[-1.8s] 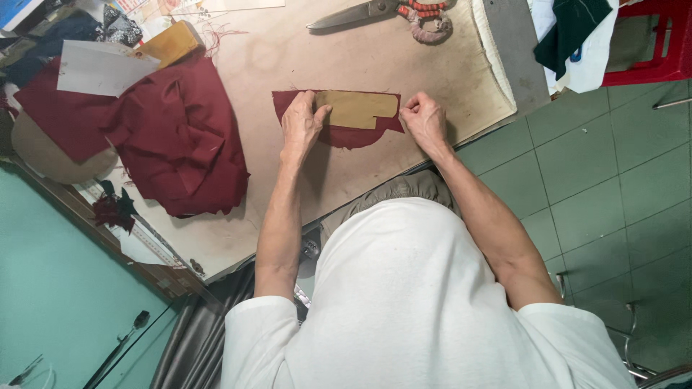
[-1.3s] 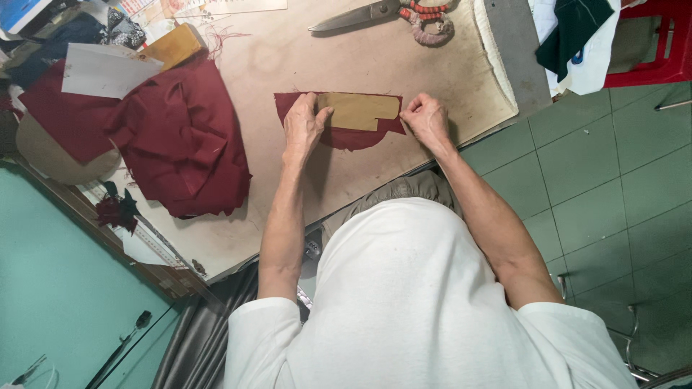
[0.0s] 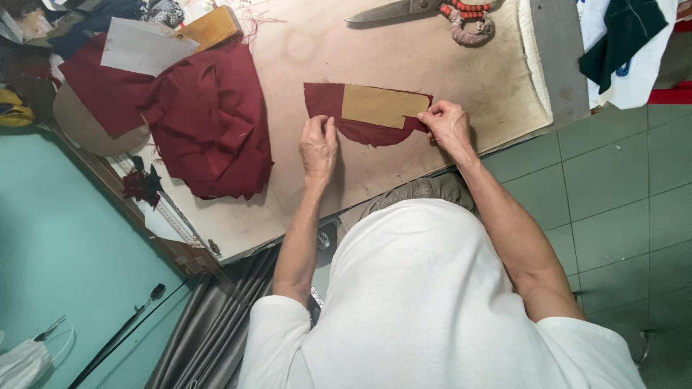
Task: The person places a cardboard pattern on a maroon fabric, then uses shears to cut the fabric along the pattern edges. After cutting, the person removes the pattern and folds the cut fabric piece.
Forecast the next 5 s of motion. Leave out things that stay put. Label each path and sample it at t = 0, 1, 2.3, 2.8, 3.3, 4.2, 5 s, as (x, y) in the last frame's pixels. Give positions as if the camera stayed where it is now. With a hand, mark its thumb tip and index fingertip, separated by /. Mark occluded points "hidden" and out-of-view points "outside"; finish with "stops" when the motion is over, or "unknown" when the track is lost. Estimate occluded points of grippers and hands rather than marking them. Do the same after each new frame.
left hand: (329, 120)/(328, 120) (340, 120)/(338, 125) (340, 119)/(338, 124) (329, 116)/(327, 116) (322, 102)/(315, 88) (343, 99)/(336, 103) (342, 98)/(334, 105)

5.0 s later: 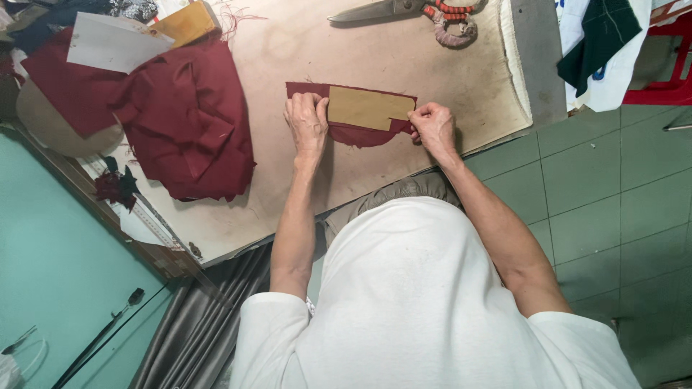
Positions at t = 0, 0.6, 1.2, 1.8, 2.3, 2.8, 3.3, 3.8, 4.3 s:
large shears with orange-wrapped handles: (409, 6) (409, 6) (409, 6) (409, 6) (409, 6) (409, 6) (412, 8) (485, 83) (473, 110)
left hand: (326, 98)/(319, 104) (327, 98)/(319, 103) (327, 98)/(320, 104) (326, 99)/(321, 103) (328, 100)/(322, 105) (327, 98)/(322, 96) (381, 122)/(362, 116) (387, 121)/(363, 114) (359, 116)/(339, 113)
right hand: (410, 114)/(412, 116) (410, 115)/(412, 117) (410, 116)/(412, 118) (413, 115)/(413, 118) (413, 115)/(412, 119) (443, 85)/(443, 82) (460, 24)/(457, 9) (507, 77)/(517, 101) (499, 120)/(499, 126)

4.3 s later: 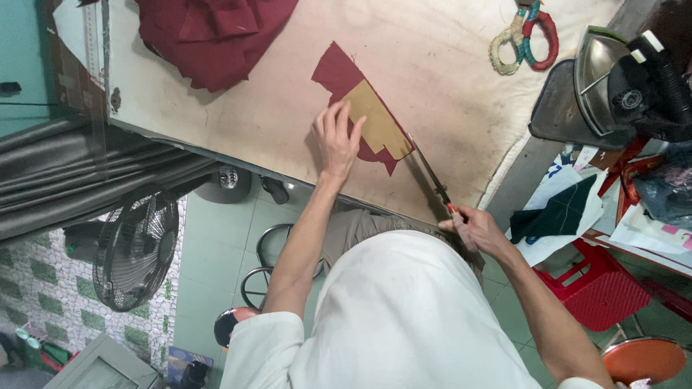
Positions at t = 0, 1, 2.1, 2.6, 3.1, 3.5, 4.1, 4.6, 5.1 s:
large shears with orange-wrapped handles: (442, 192) (429, 188) (429, 190) (432, 191) (432, 191) (433, 193) (434, 193) (436, 193) (456, 201)
left hand: (364, 121)/(351, 104) (362, 111)/(361, 111) (360, 109)/(357, 81) (357, 107)/(353, 82) (356, 106)/(352, 82) (353, 104)/(352, 83) (351, 107)/(347, 80) (380, 138)/(376, 121) (380, 144)/(371, 126)
right hand: (453, 214)/(449, 219) (429, 216)/(440, 221) (443, 200)/(446, 208) (446, 206)/(441, 207) (445, 209)/(444, 214) (447, 204)/(447, 210) (434, 216)/(443, 221) (441, 211)/(443, 221) (461, 225)/(462, 235)

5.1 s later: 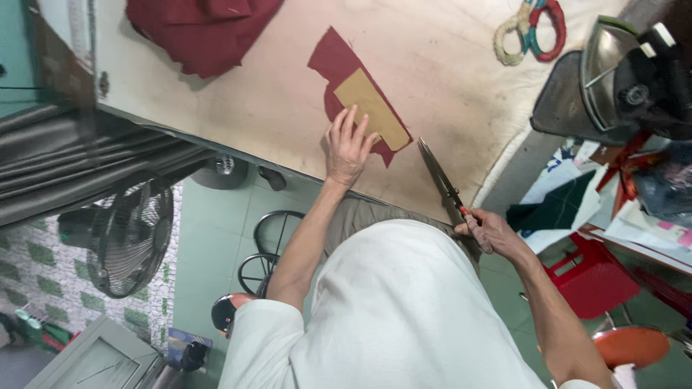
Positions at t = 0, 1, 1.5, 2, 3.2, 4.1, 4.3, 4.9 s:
large shears with orange-wrapped handles: (453, 194) (429, 203) (413, 216) (409, 209) (406, 208) (409, 213) (404, 203) (402, 200)
left hand: (377, 134)/(368, 116) (386, 138)/(385, 127) (383, 139)/(391, 137) (389, 143)/(393, 140) stops
right hand: (457, 219)/(458, 229) (431, 225)/(429, 239) (407, 238)/(404, 247) (402, 232)/(400, 242) (399, 232)/(398, 243) (400, 236)/(397, 246) (396, 227)/(394, 236) (393, 225)/(390, 233)

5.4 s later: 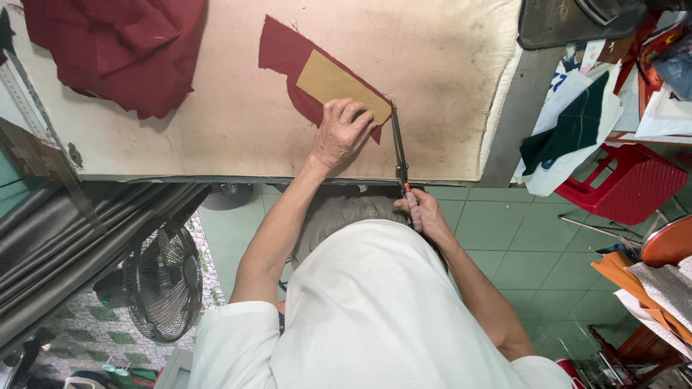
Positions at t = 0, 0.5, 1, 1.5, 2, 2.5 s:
large shears with orange-wrapped handles: (402, 171) (417, 172) (437, 147) (439, 143) (437, 142) (430, 135)
left hand: (375, 121)/(373, 114) (373, 121)/(371, 113) (360, 113)/(350, 99) (362, 113)/(348, 99) stops
right hand: (397, 197)/(398, 206) (425, 194)/(423, 205) (449, 170)/(449, 184) (449, 161)/(451, 174) (458, 158)/(456, 172) (442, 151)/(442, 164)

